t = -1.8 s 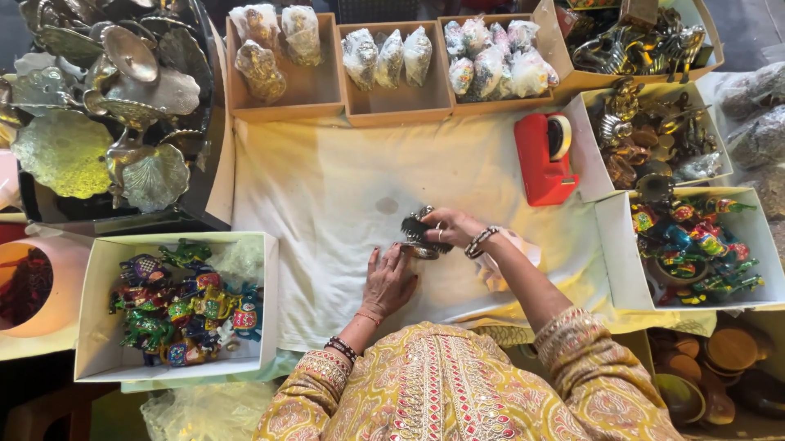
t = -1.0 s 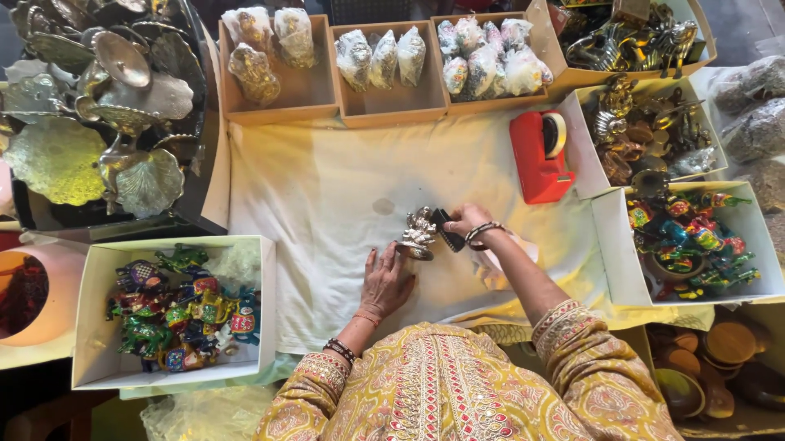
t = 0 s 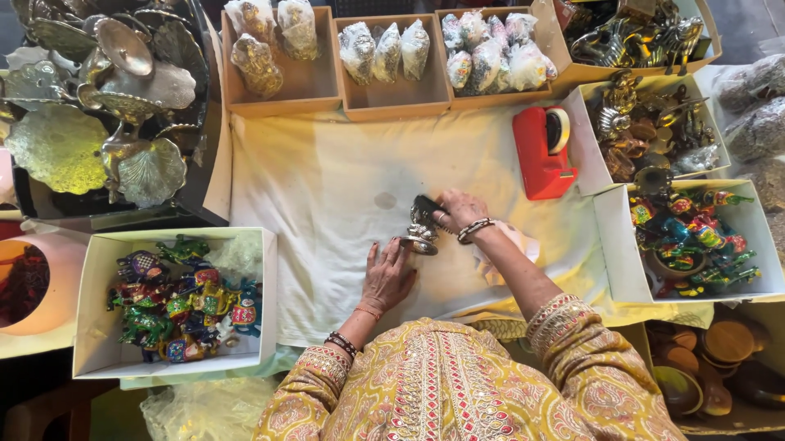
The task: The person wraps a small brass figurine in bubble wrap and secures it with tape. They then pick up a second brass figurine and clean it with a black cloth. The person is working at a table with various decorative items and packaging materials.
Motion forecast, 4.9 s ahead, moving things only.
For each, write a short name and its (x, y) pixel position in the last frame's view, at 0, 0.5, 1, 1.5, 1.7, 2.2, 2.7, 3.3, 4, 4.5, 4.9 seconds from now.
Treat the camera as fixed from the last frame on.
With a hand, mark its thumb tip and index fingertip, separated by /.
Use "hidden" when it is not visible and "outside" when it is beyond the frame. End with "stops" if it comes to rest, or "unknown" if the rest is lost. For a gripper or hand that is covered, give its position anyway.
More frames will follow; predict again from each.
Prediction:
black cleaning brush: (429, 208) (422, 216) (418, 221) (454, 242) (434, 222) (431, 211) (432, 208) (409, 211) (429, 190) (436, 205) (443, 207)
left hand: (414, 272)/(407, 238) (413, 271)/(407, 239) (413, 272)/(408, 238) (413, 271)/(408, 237) (413, 271)/(407, 239) (414, 271)/(407, 239) (414, 272)/(408, 239) (414, 270)/(408, 239) (414, 274)/(409, 239) (448, 250)/(411, 209) (416, 236)/(427, 207)
right hand: (438, 212)/(444, 201) (426, 225)/(424, 214) (424, 228)/(424, 213) (461, 247)/(462, 234) (441, 229)/(442, 215) (436, 222)/(438, 209) (443, 216)/(443, 206) (425, 213)/(423, 206) (435, 198)/(435, 188) (436, 212)/(445, 200) (444, 217)/(450, 203)

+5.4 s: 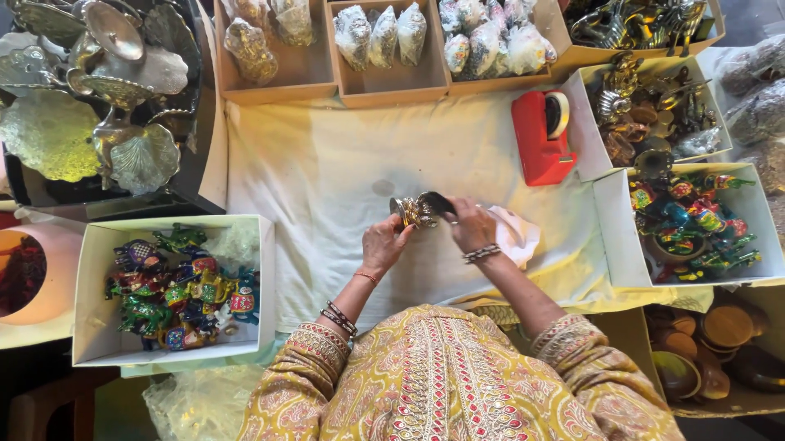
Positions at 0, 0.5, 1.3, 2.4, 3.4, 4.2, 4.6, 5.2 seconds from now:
black cleaning brush: (438, 205) (427, 205) (414, 208) (424, 219) (438, 191) (413, 209) (417, 203) (429, 198)
right hand: (447, 213)/(449, 199) (429, 212)/(435, 199) (416, 217)/(420, 199) (434, 228)/(429, 208) (447, 198)/(443, 182) (421, 218)/(418, 196) (422, 209)/(424, 193) (434, 208)/(437, 189)

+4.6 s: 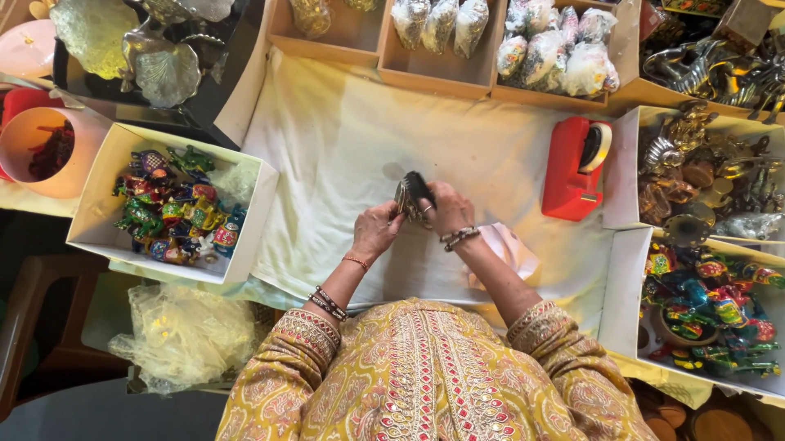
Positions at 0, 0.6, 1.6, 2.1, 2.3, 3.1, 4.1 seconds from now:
black cleaning brush: (420, 191) (432, 190) (431, 206) (454, 205) (441, 209) (440, 195) (440, 205)
left hand: (406, 214)/(398, 214) (405, 213)/(399, 211) (407, 221)/(405, 180) (422, 230)/(402, 203) stops
right hand: (422, 199)/(430, 184) (434, 201)/(443, 184) (433, 218)/(441, 203) (451, 208)/(460, 198) (436, 207)/(448, 200) (434, 195)/(448, 193) (446, 213)/(452, 199)

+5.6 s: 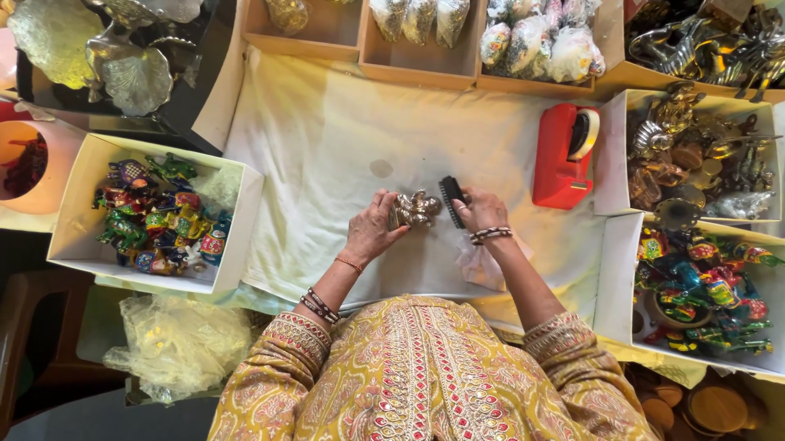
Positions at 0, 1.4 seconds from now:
black cleaning brush: (454, 201) (429, 182)
right hand: (455, 201)/(459, 190) (433, 189)/(438, 172)

